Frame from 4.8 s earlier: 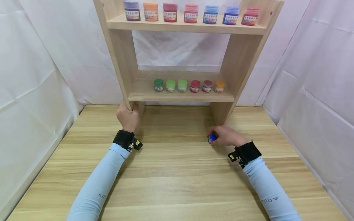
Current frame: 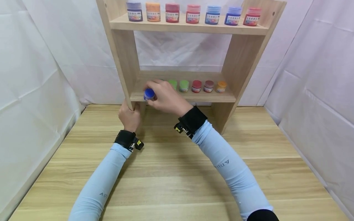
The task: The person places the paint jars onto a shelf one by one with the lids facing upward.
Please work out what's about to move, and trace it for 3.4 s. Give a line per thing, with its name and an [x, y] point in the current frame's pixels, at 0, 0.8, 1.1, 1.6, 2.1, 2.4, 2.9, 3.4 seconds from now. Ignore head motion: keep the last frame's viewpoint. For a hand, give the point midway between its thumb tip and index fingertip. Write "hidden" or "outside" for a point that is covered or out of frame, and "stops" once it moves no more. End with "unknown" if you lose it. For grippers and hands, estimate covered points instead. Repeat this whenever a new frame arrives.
small blue-lidded paint jar: [149, 95] [145, 87] stops
right hand: [145, 95] [143, 86] [144, 86] [143, 85] [144, 84] [145, 90] [154, 108] [168, 123]

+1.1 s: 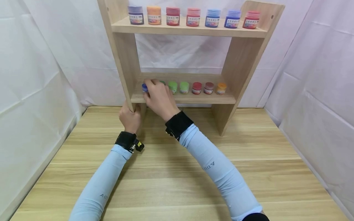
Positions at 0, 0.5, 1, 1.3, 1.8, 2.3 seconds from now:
right hand: [144, 87] [144, 87] [145, 85] [145, 92] [155, 110] [169, 124]

